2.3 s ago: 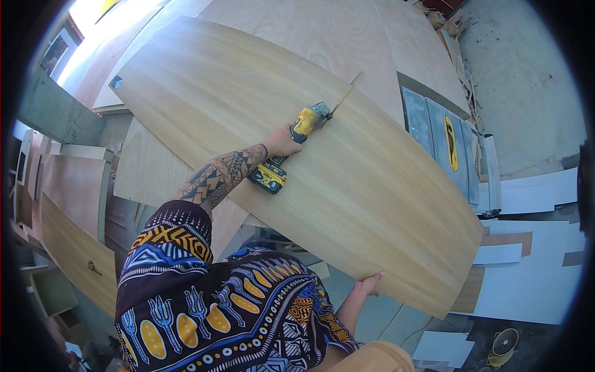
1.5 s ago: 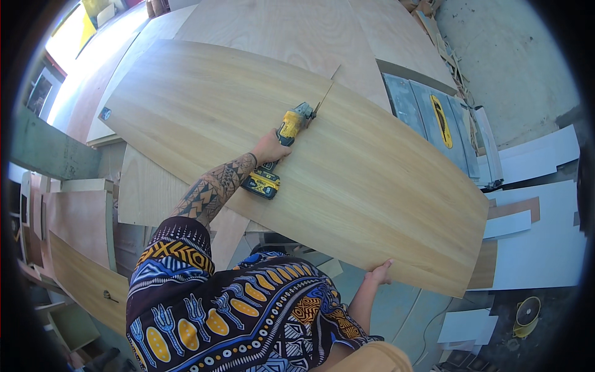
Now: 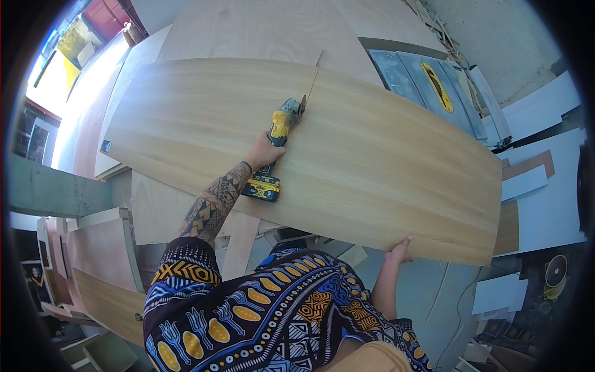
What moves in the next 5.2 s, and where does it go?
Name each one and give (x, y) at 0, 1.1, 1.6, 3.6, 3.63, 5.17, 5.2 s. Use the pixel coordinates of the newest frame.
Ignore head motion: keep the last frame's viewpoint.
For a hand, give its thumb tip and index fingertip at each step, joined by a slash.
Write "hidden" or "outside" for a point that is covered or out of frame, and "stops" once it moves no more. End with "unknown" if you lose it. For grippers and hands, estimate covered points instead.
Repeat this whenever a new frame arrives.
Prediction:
right hand: (410, 234)/(410, 250) (407, 233)/(409, 248) (408, 232)/(410, 247) (409, 225)/(412, 240) (409, 225)/(412, 240) (265, 204)/(272, 176) (265, 204)/(272, 176)

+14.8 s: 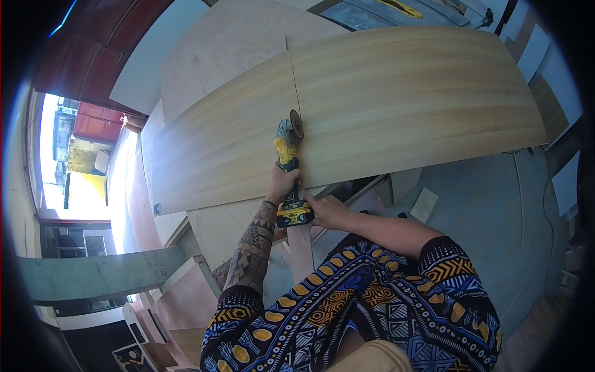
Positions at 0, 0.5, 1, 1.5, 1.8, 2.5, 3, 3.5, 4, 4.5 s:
right hand: (314, 223)/(309, 201) (313, 224)/(308, 200) (312, 224)/(308, 202) (313, 225)/(307, 201) (305, 230)/(307, 202) (297, 225)/(302, 199) stops

